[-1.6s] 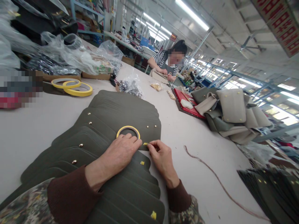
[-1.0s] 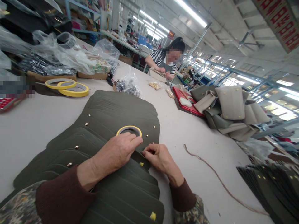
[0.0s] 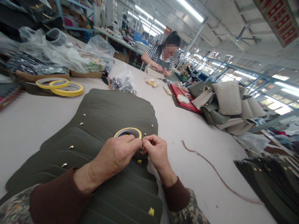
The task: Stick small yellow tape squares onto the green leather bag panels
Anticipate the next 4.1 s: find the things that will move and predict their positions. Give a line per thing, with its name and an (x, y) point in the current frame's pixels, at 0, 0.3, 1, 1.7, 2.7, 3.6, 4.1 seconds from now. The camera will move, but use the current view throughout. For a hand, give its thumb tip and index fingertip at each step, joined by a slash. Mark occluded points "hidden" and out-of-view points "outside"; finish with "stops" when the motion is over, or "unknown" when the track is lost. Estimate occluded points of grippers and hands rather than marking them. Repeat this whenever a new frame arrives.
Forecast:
small yellow tape square: (142, 142) (147, 138) (142, 141) hidden hidden hidden hidden
left hand: (136, 146)/(136, 150) (130, 146)/(132, 148) (131, 147)/(132, 149) (133, 141)/(138, 139) (138, 147)/(139, 151) stops
right hand: (144, 141)/(144, 143) (148, 137)/(147, 139) (146, 140)/(146, 134) (141, 149)/(140, 155) (145, 143)/(146, 145) (150, 146)/(151, 143) (150, 145)/(148, 148)

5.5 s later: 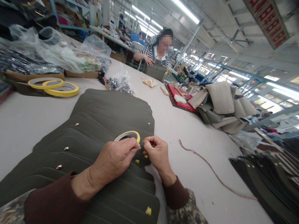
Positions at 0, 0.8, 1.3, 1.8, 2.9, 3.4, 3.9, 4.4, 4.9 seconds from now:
yellow tape roll: (127, 139) (119, 135) (119, 134) (123, 134) (136, 133) (139, 132) (127, 133) (127, 132) (126, 130)
small yellow tape square: (143, 143) (147, 141) (146, 140) hidden hidden (146, 152) stops
small yellow tape square: hidden hidden hidden hidden hidden (151, 136) (148, 144) (146, 143) (145, 142)
left hand: (135, 147)/(136, 151) (129, 146)/(129, 149) (128, 146)/(130, 148) (133, 144)/(136, 143) (142, 138)/(147, 135) (145, 139)/(145, 143) (135, 143)/(137, 146) (136, 142)/(136, 146) (137, 140)/(138, 143)
right hand: (146, 142)/(145, 144) (147, 140)/(146, 142) (148, 142)/(146, 143) (145, 150)/(144, 151) (150, 141)/(146, 143) (152, 136)/(152, 138) (149, 144)/(149, 147) (148, 142)/(148, 139) (147, 143)/(145, 146)

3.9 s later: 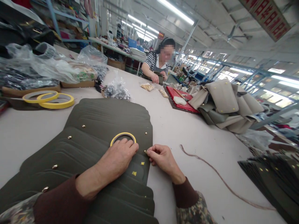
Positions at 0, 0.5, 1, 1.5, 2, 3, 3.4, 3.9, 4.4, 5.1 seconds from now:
yellow tape roll: (123, 141) (123, 141) (122, 139) (128, 138) (122, 137) (16, 151) outside outside (31, 186) (115, 150)
stack of green leather panels: (97, 163) (97, 163) (97, 163) (97, 163) (97, 163) (96, 165) (91, 172) (83, 191) (96, 180) (96, 180)
left hand: (132, 152)/(134, 155) (132, 151)/(134, 155) (134, 149)/(135, 152) (135, 147)/(141, 142) (122, 140)/(129, 129) (44, 148)/(52, 140) (29, 170)/(39, 156) outside unknown
right hand: (147, 152)/(147, 155) (146, 150)/(146, 146) (146, 151)/(144, 154) (146, 148)/(142, 144) (142, 153)/(138, 149) (104, 124)/(112, 113) (92, 136)/(101, 123) (78, 152)/(92, 132) (159, 144)/(156, 139) (152, 196)/(145, 189)

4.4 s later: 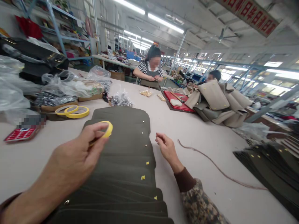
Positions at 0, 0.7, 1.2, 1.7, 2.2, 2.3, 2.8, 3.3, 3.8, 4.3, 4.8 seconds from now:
yellow tape roll: (75, 166) (125, 142) (135, 125) (131, 135) (138, 142) (138, 142) (137, 146) (134, 144) (133, 142) (132, 139) (137, 144)
right hand: (157, 137)/(155, 134) (154, 176)/(149, 171) (151, 164)/(149, 160) (156, 159)/(154, 153) (156, 150)/(154, 149) (153, 150)/(150, 146) (151, 153)/(148, 155) (153, 159)/(154, 161) (152, 160)/(150, 160) (151, 161)/(149, 164) (152, 153)/(149, 150)

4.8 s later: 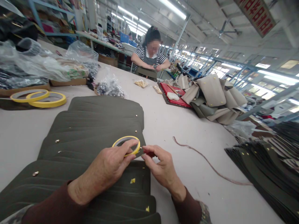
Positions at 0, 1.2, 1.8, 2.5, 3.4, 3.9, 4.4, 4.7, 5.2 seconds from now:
yellow tape roll: (126, 146) (122, 144) (120, 144) (118, 141) (119, 140) (119, 144) (118, 144) (118, 146) (113, 139)
small yellow tape square: hidden (140, 149) (140, 150) (139, 158) stops
left hand: (132, 154)/(138, 141) (128, 156)/(132, 159) (127, 156)/(132, 158) (129, 150)/(134, 137) (127, 148)/(129, 153) (126, 154)/(129, 157) (124, 154)/(129, 157) (123, 156)/(129, 159) (123, 147)/(126, 146)
right hand: (145, 156)/(141, 152) (142, 149)/(142, 152) (143, 149)/(142, 151) (141, 151)/(140, 150) (134, 149)/(133, 151) (139, 141)/(140, 143) (139, 140)/(139, 139) (139, 140)/(137, 143) (138, 151)/(138, 154)

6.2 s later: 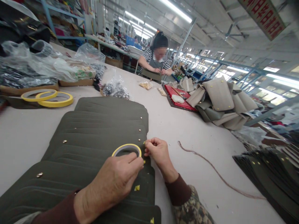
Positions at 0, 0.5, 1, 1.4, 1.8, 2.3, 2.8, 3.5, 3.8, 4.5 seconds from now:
yellow tape roll: (127, 154) (119, 148) (119, 148) (119, 148) (119, 148) (119, 147) (119, 148) (118, 147) (118, 147) (124, 147)
small yellow tape square: (145, 143) (142, 148) (139, 160) (140, 161) (139, 161) (139, 160) (141, 161) (139, 161) (137, 158) (140, 166)
left hand: (135, 160)/(135, 166) (132, 156)/(131, 161) (130, 158)/(130, 163) (130, 158)/(131, 163) (131, 158)/(131, 163) (130, 158)/(131, 163) (130, 158)/(131, 162) (130, 157)/(131, 161) (131, 158)/(131, 162) (133, 156)/(139, 141)
right hand: (143, 145)/(144, 147) (141, 147)/(143, 150) (142, 161)/(140, 164) (145, 160)/(143, 162) (145, 156)/(142, 155) (143, 159)/(139, 161) (145, 160)/(143, 164) (143, 162)/(141, 165) (140, 160)/(139, 164) (141, 156)/(137, 152)

